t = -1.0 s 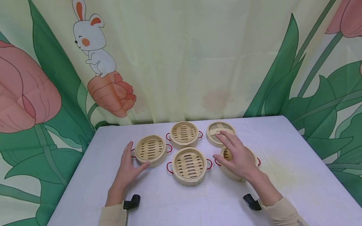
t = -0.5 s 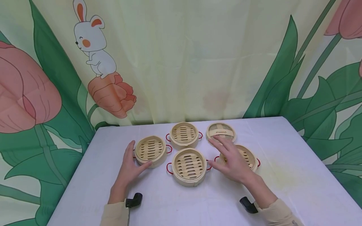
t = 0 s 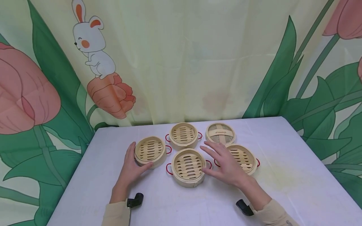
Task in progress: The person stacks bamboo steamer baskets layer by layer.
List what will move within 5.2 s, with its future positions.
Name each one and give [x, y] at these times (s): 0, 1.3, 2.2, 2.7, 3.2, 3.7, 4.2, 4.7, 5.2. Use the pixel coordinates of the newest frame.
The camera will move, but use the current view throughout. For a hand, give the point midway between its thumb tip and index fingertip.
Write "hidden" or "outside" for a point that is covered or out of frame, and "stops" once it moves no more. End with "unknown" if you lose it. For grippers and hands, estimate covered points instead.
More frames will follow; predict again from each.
bamboo steamer basket with red handles: [188, 168] [188, 168] [188, 168] [188, 168] [187, 167] [185, 161] [183, 154] [180, 149] [176, 146]
right hand: [203, 159] [195, 179] [198, 183] [197, 183] [196, 181] [194, 175] [190, 169] [187, 165] [183, 160]

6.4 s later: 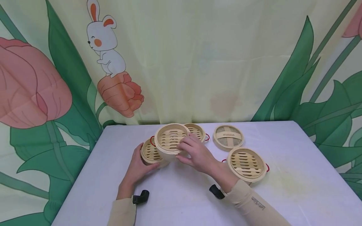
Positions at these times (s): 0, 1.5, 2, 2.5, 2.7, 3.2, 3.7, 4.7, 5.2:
bamboo steamer basket with red handles: [173, 141] [159, 140] [156, 141] [155, 144] stops
right hand: [179, 154] [164, 152] [161, 153] [158, 155] [157, 155] [156, 156] [157, 156] [157, 156] [166, 147]

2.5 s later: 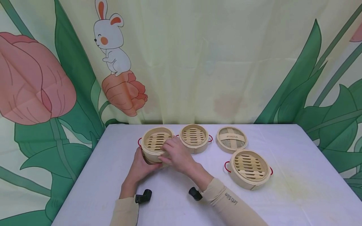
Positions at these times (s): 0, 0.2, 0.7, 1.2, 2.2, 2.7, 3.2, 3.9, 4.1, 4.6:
right hand: [162, 155] [161, 155] [160, 156] [160, 156] [160, 156] [170, 147] [186, 140] [196, 144] [197, 147] [197, 148]

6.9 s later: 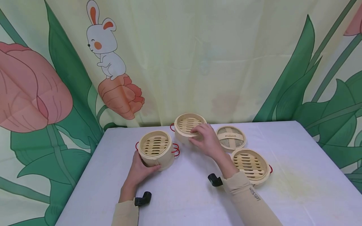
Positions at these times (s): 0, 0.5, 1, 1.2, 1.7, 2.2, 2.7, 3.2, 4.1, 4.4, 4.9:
bamboo steamer basket with red handles: [190, 128] [182, 124] [175, 124] [171, 126] [164, 127] [157, 133] [153, 137] stops
right hand: [192, 137] [184, 133] [177, 134] [173, 135] [166, 139] [159, 145] [154, 148] [153, 150] [153, 151] [153, 151] [156, 145]

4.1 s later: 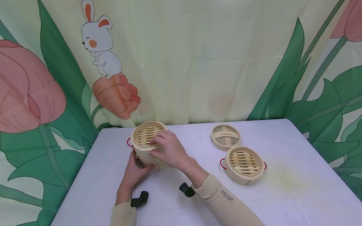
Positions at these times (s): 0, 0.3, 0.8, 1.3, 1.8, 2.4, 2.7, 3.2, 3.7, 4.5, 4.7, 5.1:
right hand: [151, 150] [151, 150] [154, 144] [175, 139] [196, 138] [216, 141] [224, 142] [236, 145] [240, 147] [250, 154] [251, 159] [251, 165]

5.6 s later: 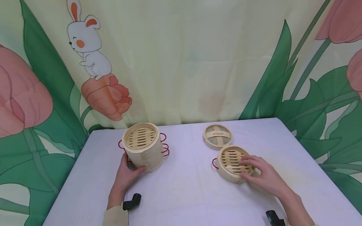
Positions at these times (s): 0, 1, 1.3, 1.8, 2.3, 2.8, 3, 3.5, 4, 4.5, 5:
bamboo steamer basket with red handles: [235, 163] [235, 164] [234, 164] [234, 162] [232, 158] [228, 150] [224, 144] [217, 138] [209, 133] [198, 128] [189, 126]
right hand: [241, 170] [244, 179] [243, 179] [242, 177] [242, 173] [237, 165] [233, 160] [225, 153] [217, 147] [205, 141] [194, 138]

